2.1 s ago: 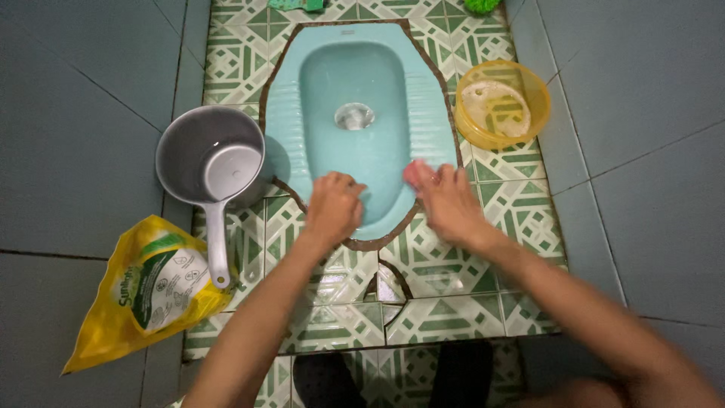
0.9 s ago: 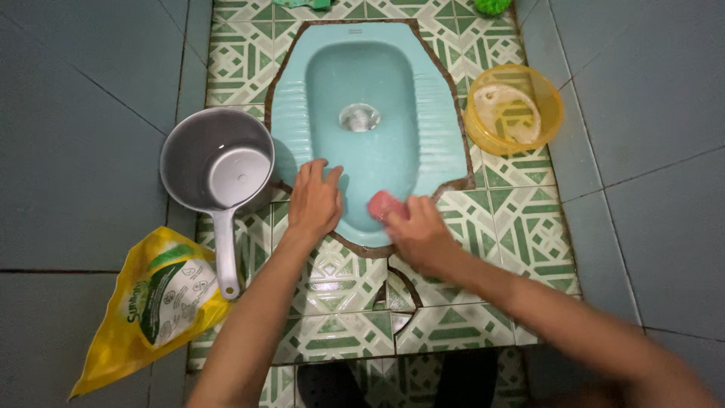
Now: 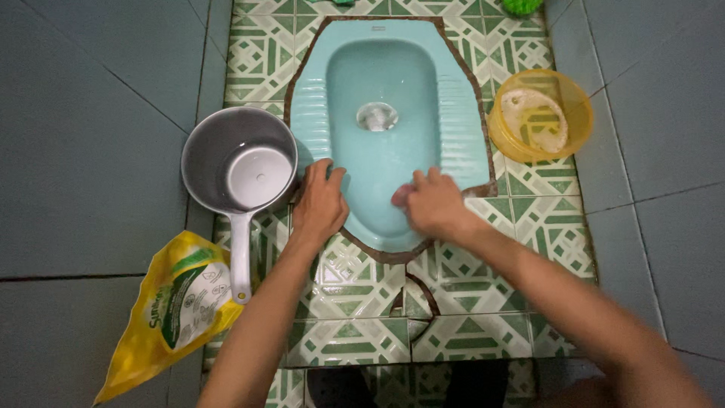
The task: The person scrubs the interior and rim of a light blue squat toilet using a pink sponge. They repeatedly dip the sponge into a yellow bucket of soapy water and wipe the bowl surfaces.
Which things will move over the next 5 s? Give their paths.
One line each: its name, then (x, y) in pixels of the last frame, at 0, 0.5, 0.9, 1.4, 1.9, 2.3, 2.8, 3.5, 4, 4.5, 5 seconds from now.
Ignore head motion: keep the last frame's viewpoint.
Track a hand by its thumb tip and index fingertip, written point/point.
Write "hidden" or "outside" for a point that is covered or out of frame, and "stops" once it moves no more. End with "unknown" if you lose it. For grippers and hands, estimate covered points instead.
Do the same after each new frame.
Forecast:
pink scrub brush with purple bristles: (404, 197) (365, 213) (355, 193) (355, 195) (358, 215) (325, 168) (341, 210) (333, 197) (313, 147) (330, 194) (313, 141)
left hand: (337, 196)/(342, 171) (334, 194)/(339, 171) (322, 184)/(328, 156) (324, 178)/(326, 149) (330, 180)/(321, 147) (315, 195)/(305, 156) (308, 185)/(304, 150) (315, 193)/(302, 152) (317, 194)/(300, 151) stops
right hand: (407, 208)/(398, 204) (369, 220)/(363, 205) (357, 206)/(351, 176) (362, 214)/(344, 180) (378, 233)/(351, 202) (336, 180)/(314, 157) (358, 221)/(334, 201) (349, 211)/(323, 188) (314, 156)/(296, 137) (338, 208)/(322, 188) (329, 154)/(310, 131)

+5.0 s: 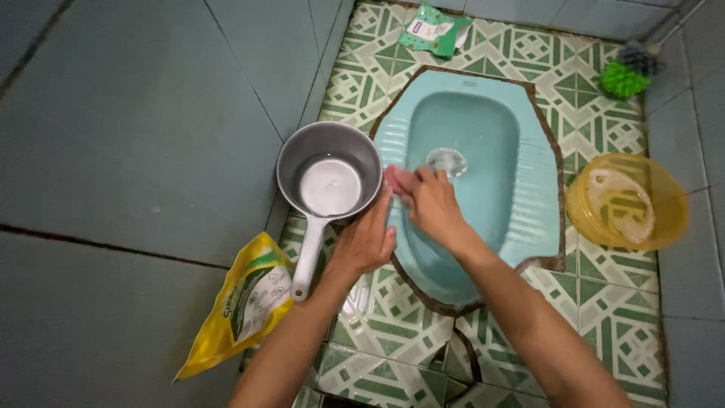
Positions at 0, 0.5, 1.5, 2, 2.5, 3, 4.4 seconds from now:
pink scrub brush with purple bristles: (395, 180) (394, 185) (394, 152) (391, 193) (391, 169) (393, 173) (401, 226)
left hand: (392, 231)/(385, 187) (395, 229)/(385, 184) (393, 227)/(393, 220) (393, 244)/(390, 239) (392, 243)/(389, 242) (393, 241)/(386, 243) (394, 240)/(390, 227)
right hand: (407, 196)/(395, 171) (404, 202)/(390, 177) (402, 169)/(395, 146) (404, 211)/(391, 190) (394, 185)/(380, 158) (396, 186)/(383, 158) (407, 246)/(393, 219)

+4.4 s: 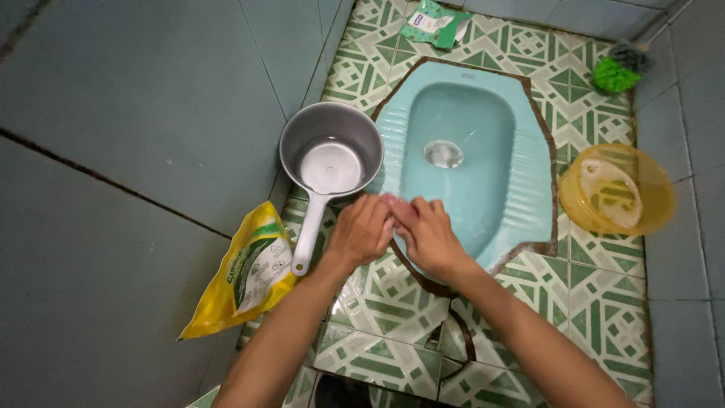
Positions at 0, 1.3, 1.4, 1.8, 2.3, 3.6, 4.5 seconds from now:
pink scrub brush with purple bristles: (398, 209) (392, 184) (393, 190) (413, 260) (400, 222) (405, 241) (450, 281)
left hand: (390, 222)/(387, 209) (386, 223)/(391, 200) (383, 224)/(386, 198) (380, 223)/(387, 204) (382, 223)/(386, 198) (385, 223)/(390, 205) (452, 295)/(460, 257)
right hand: (403, 229)/(390, 201) (397, 202)/(387, 180) (397, 207)/(387, 190) (423, 282)/(408, 255) (404, 242)/(392, 219) (407, 261)/(395, 235) (456, 293)/(446, 278)

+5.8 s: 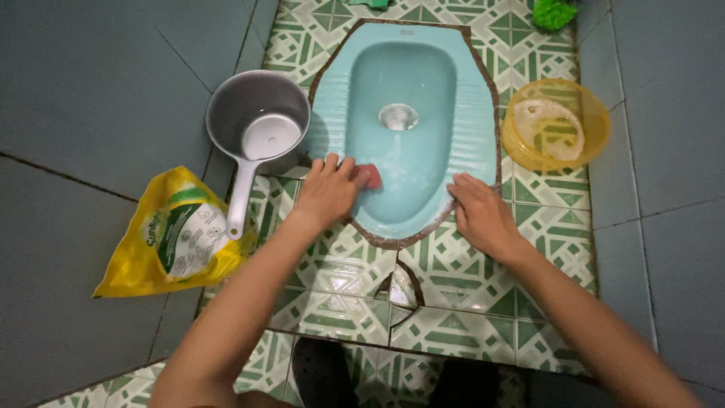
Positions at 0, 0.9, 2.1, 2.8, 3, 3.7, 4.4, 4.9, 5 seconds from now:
pink scrub brush with purple bristles: (365, 177) (395, 176) (412, 199) (436, 175) (420, 188) (437, 161) (415, 161) (391, 153) (385, 146)
left hand: (348, 190)/(363, 174) (394, 196)/(401, 185) (413, 209)/(416, 200) (435, 184)/(437, 166) (421, 192)/(426, 184) (440, 176)/(431, 159) (414, 183)/(410, 166) (388, 170)/(385, 161) (385, 159)/(381, 153)
right hand: (460, 204)/(451, 187) (459, 201)/(451, 182) (462, 201)/(453, 179) (462, 197)/(455, 174) (463, 197)/(456, 173) (464, 191)/(459, 167) (463, 174)/(462, 145) (463, 159)/(464, 132) (463, 160)/(464, 132)

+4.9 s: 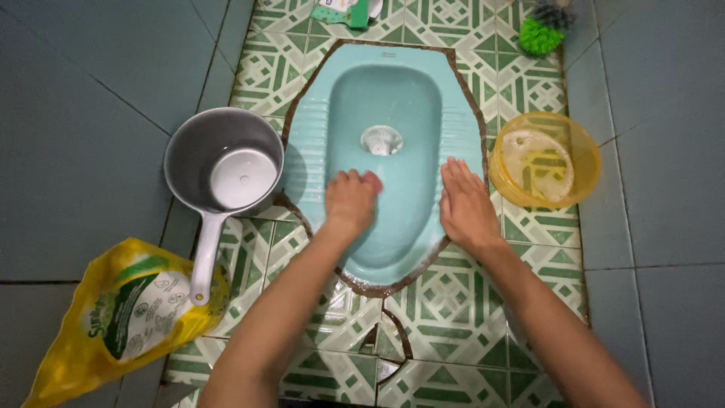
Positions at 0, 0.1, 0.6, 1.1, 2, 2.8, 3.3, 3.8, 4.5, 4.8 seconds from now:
pink scrub brush with purple bristles: (369, 184) (363, 176) (418, 174) (364, 166) (414, 161) (428, 149) (339, 153) (423, 168) (391, 181) (417, 179)
left hand: (367, 203)/(364, 192) (363, 191)/(359, 183) (423, 184)/(417, 167) (373, 185)/(364, 162) (423, 176)/(414, 153) (433, 155)/(420, 139) (341, 172)/(343, 143) (429, 179)/(410, 161) (402, 188)/(387, 167) (419, 196)/(406, 172)

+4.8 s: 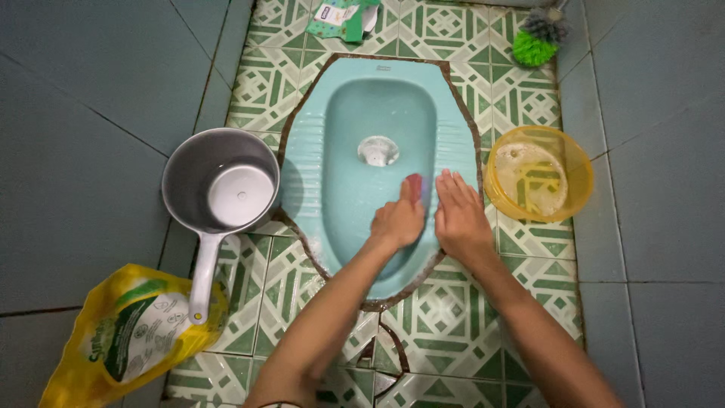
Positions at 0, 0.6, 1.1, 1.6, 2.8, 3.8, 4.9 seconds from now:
pink scrub brush with purple bristles: (413, 190) (398, 199) (375, 225) (377, 221) (414, 234) (412, 231) (379, 180)
left hand: (416, 208)/(403, 183) (409, 212)/(394, 194) (380, 241)/(369, 230) (384, 235)/(380, 222) (417, 222)/(418, 220) (417, 230)/(415, 221) (386, 194)/(386, 178)
right hand: (441, 207)/(441, 178) (439, 207)/(438, 177) (440, 208)/(439, 179) (438, 209)/(438, 180) (428, 231)/(431, 200) (429, 228)/(431, 199) (439, 180)/(440, 151)

